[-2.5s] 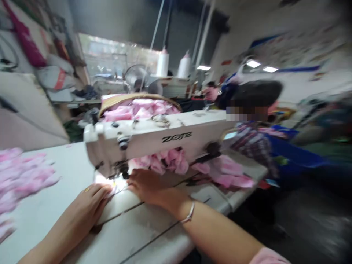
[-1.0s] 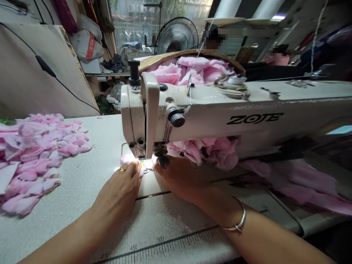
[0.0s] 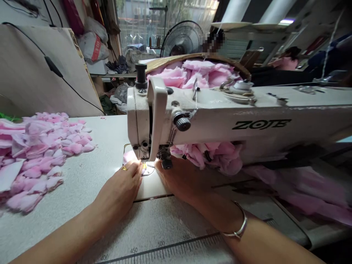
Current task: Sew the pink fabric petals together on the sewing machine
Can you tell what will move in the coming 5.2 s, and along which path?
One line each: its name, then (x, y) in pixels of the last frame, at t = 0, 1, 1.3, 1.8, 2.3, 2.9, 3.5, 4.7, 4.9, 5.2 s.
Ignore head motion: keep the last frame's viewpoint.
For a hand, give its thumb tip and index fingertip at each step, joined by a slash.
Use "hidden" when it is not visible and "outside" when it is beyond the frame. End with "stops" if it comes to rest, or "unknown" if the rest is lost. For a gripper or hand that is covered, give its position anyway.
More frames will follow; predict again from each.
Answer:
pink fabric petal: (132, 159) (115, 156) (112, 158) (111, 148) hidden hidden hidden hidden hidden hidden
pink fabric petal: hidden hidden hidden hidden hidden hidden (209, 168) outside outside outside
metal tweezers: hidden hidden hidden hidden hidden hidden hidden (185, 254) (180, 244) (171, 240)
left hand: (137, 179)/(143, 171) (116, 155)/(121, 154) (110, 150)/(116, 152) (113, 132)/(109, 134) (119, 167)/(125, 161) (119, 176)/(125, 168) unknown
right hand: (165, 166)/(163, 172) (159, 167)/(161, 166) (160, 167)/(162, 166) (162, 167)/(161, 165) (163, 167)/(163, 168) (194, 169)/(187, 160) (215, 171)/(211, 161) (171, 251)/(170, 239) (168, 245)/(167, 245) (162, 241)/(162, 244)

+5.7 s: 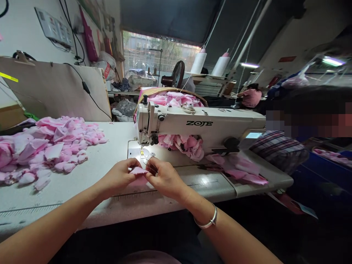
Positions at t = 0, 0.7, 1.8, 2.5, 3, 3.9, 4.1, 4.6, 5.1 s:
pink fabric petal: (139, 177) (129, 167) (134, 161) (134, 161) (134, 161) (134, 161) (134, 161) (134, 161) (132, 155)
pink fabric petal: hidden hidden hidden (34, 147) (47, 137) (125, 190) (128, 192) (130, 143) (132, 150)
metal tweezers: (151, 169) (138, 180) (152, 163) (160, 167) (158, 168) (151, 175) (152, 175) (147, 171) (147, 171)
left hand: (144, 174)/(142, 172) (133, 163)/(132, 161) (135, 147)/(133, 143) (51, 155)/(54, 152) (44, 135)/(35, 137) (128, 180)/(128, 186) (130, 180)/(134, 182) (130, 148)/(134, 145) (137, 161)/(140, 159)
right hand: (149, 174)/(148, 173) (147, 174)/(133, 169) (151, 163)/(146, 156) (157, 167)/(153, 162) (159, 166)/(151, 161) (138, 179)/(136, 179) (138, 181)/(138, 181) (154, 169)/(141, 164) (149, 172)/(139, 166)

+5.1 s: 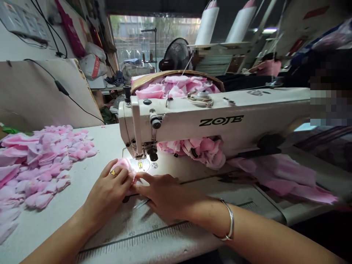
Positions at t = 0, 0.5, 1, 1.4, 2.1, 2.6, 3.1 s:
pink fabric petal: (125, 172) (126, 176) (128, 173) (129, 173) (127, 174) (132, 170) (132, 168)
pink fabric petal: (123, 167) (124, 169) (127, 168) (128, 168) (127, 169) (130, 164) (130, 162)
left hand: (130, 182)/(135, 178) (129, 180)/(136, 175) (132, 180)/(139, 177) (134, 182)/(140, 179) (131, 182)/(139, 182) (137, 179)/(145, 173) (140, 178)/(145, 173)
right hand: (148, 197)/(133, 190) (150, 201)/(134, 186) (150, 198)/(139, 193) (151, 178)/(149, 172) (154, 177)/(150, 179) (158, 166)/(153, 170) (161, 166)/(155, 170)

